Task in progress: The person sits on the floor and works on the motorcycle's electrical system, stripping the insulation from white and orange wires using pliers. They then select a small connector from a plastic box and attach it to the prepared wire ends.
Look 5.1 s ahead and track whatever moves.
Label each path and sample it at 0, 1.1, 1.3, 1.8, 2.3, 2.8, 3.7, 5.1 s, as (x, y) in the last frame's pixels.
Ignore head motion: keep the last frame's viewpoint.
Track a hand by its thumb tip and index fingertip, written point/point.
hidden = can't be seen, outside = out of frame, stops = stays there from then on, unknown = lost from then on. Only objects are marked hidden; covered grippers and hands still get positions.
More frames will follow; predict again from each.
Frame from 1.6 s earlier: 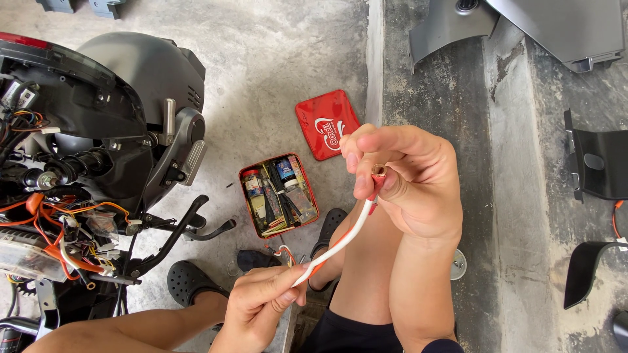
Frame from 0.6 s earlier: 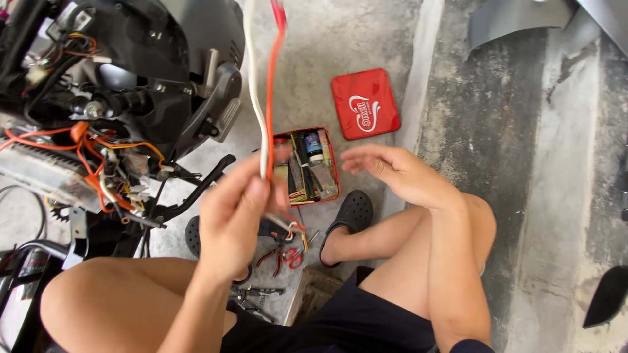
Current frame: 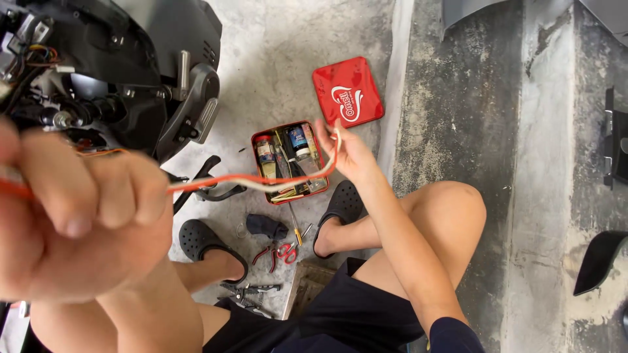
white and orange wire pair: (231, 180) (296, 223) (292, 228) (295, 223) (320, 211) (314, 160) (315, 153) (310, 142)
clear compartment box of colored connectors: (311, 143) (311, 143) (311, 143) (311, 143) (311, 143) (297, 137) (292, 121) (271, 160)
left hand: outside/(37, 159) (271, 217)/(275, 216) (273, 217)/(276, 216) (268, 212)/(273, 211) (273, 219)/(285, 221) (306, 158)/(299, 160) (286, 161)/(288, 155) (258, 216)/(266, 202)
right hand: (346, 118)/(319, 122) (321, 232)/(334, 151) (314, 248)/(335, 169) (321, 238)/(314, 222) (375, 204)/(362, 203) (368, 157)/(361, 156) (338, 144)/(336, 140) (314, 152)/(313, 152)

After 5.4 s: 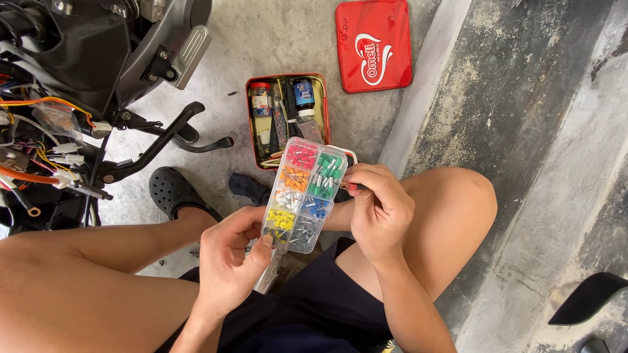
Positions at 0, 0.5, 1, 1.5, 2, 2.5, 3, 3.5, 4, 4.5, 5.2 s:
white and orange wire pair: (351, 157) (350, 158) (353, 158) (353, 158) (353, 158) (355, 160) (356, 165) (344, 156) (357, 153) (338, 146) (329, 148)
clear compartment box of colored connectors: (304, 195) (299, 195) (304, 190) (308, 188) (309, 187) (312, 188) (314, 187) (287, 133) (324, 100) stops
left hand: (268, 235)/(278, 214) (265, 243)/(272, 216) (272, 240)/(282, 215) (275, 241)/(284, 215) (277, 241)/(286, 217) (282, 247)/(287, 218) (287, 246)/(289, 218) (274, 180)/(274, 163) (326, 122)/(321, 122) (327, 124)/(319, 126) (321, 169)/(323, 145)
right hand: (353, 175)/(351, 175) (351, 176)/(351, 176) (353, 173)/(353, 173) (356, 173)/(354, 172) (355, 174)/(354, 172) (357, 173)/(354, 173) (357, 173)/(356, 172) (410, 160)/(408, 156) (440, 156)/(433, 149) (433, 148)/(424, 143) (417, 146)/(410, 142)

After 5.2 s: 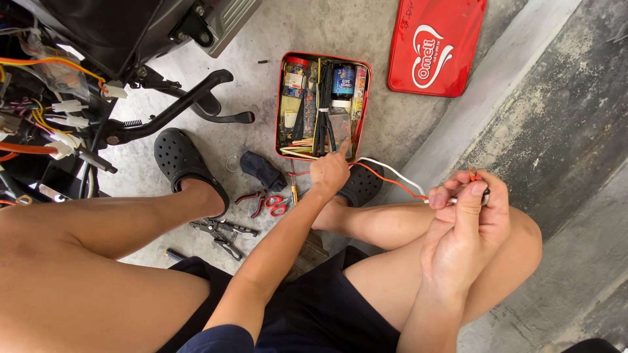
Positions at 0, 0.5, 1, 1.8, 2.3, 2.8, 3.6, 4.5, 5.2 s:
white and orange wire pair: (371, 164) (367, 177) (365, 180) (381, 163) (393, 146) (390, 148) (370, 163) (352, 197) (343, 194)
black heat-shrink tube: hidden hidden hidden hidden hidden (324, 129) (338, 144) (320, 183) (317, 255)
left hand: (340, 164)/(346, 138) (327, 188)/(327, 158) (330, 200)/(325, 180) (330, 182)/(329, 165) (315, 167)/(321, 158) (327, 152)/(325, 154) (318, 123)/(324, 119) (317, 190)/(327, 170) (304, 248)/(321, 235)
right hand: (481, 186)/(472, 178) (488, 188)/(477, 181) (487, 188)/(474, 182) (487, 184)/(473, 177) (485, 176)/(470, 171) (486, 176)/(473, 171) (398, 171)/(409, 157) (384, 196)/(370, 178) (365, 228)/(373, 189)

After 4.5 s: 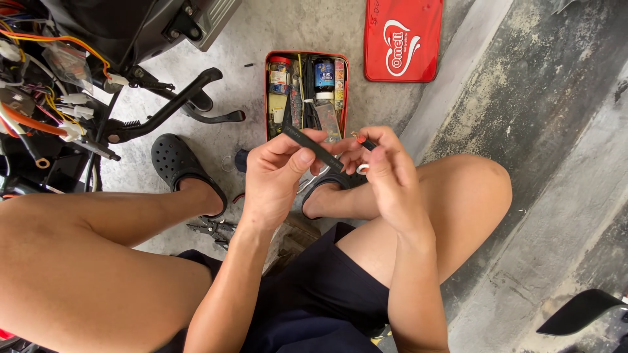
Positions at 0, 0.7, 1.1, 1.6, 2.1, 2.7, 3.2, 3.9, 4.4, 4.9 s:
white and orange wire pair: (341, 157) (333, 152) (334, 152) (347, 155) (352, 148) (349, 152) (340, 154) (344, 151) (372, 146) (368, 144)
black heat-shrink tube: (313, 148) (302, 208) (322, 237) (343, 241) (275, 206) (243, 213) (234, 222) (273, 109) (298, 113) (296, 107)
left hand: (310, 152)/(319, 137) (302, 194)/(316, 175) (334, 230)/(335, 204) (355, 243)/(356, 219) (278, 214)/(278, 201) (241, 218)/(243, 206) (233, 234)/(242, 220) (278, 112)/(272, 106) (300, 129)/(291, 117) (294, 150)/(290, 141)
right hand: (368, 151)/(355, 141) (354, 180)/(358, 146) (346, 198)/(348, 187) (383, 213)/(381, 201) (401, 193)/(392, 182) (382, 189)/(384, 184) (349, 238)/(354, 228) (453, 247)/(388, 245) (492, 207)/(405, 192) (498, 204)/(415, 207)

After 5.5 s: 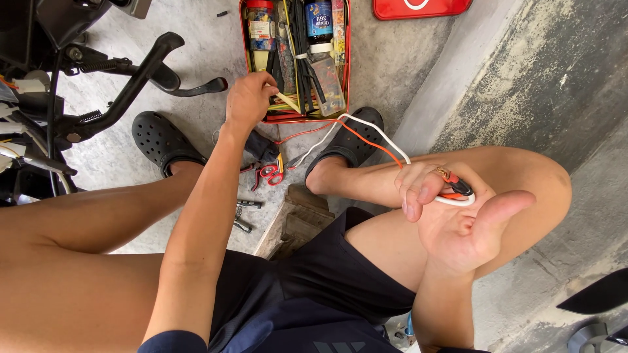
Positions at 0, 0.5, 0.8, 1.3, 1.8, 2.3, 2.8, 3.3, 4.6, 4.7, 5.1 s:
white and orange wire pair: (355, 125) (354, 124) (353, 124) (354, 128) (354, 131) (354, 132) (351, 129) (358, 117) (392, 85) (387, 90) (371, 156)
left hand: (275, 88)/(273, 86) (284, 95)/(283, 80) (273, 118)/(281, 82) (282, 107)/(262, 84) (281, 106)/(269, 95) (271, 134)/(283, 102) (282, 116)/(281, 118) (272, 112)/(273, 104) (243, 73)/(251, 59) (246, 74)/(250, 63) (354, 179)/(374, 129)
right hand: (537, 207)/(424, 208) (536, 204)/(420, 209) (531, 200)/(419, 207) (527, 192)/(428, 196) (523, 187)/(435, 175) (522, 186)/(433, 184) (519, 180)/(432, 182) (525, 177)/(429, 188) (527, 148)/(426, 164) (511, 151)/(424, 165) (461, 185)/(422, 168)

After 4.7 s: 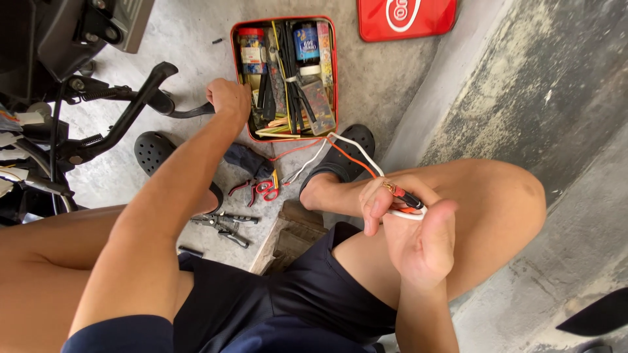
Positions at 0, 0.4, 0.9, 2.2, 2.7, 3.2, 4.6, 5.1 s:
white and orange wire pair: (341, 143) (320, 211) (215, 282) outside outside outside (208, 208) (8, 284)
left hand: (234, 103)/(239, 92) (328, 213)/(346, 166) (227, 297)/(275, 281) outside outside/(136, 319) outside/(164, 341) outside outside
right hand: (452, 208)/(379, 213) (401, 244)/(366, 225) (227, 305)/(229, 212) outside unknown

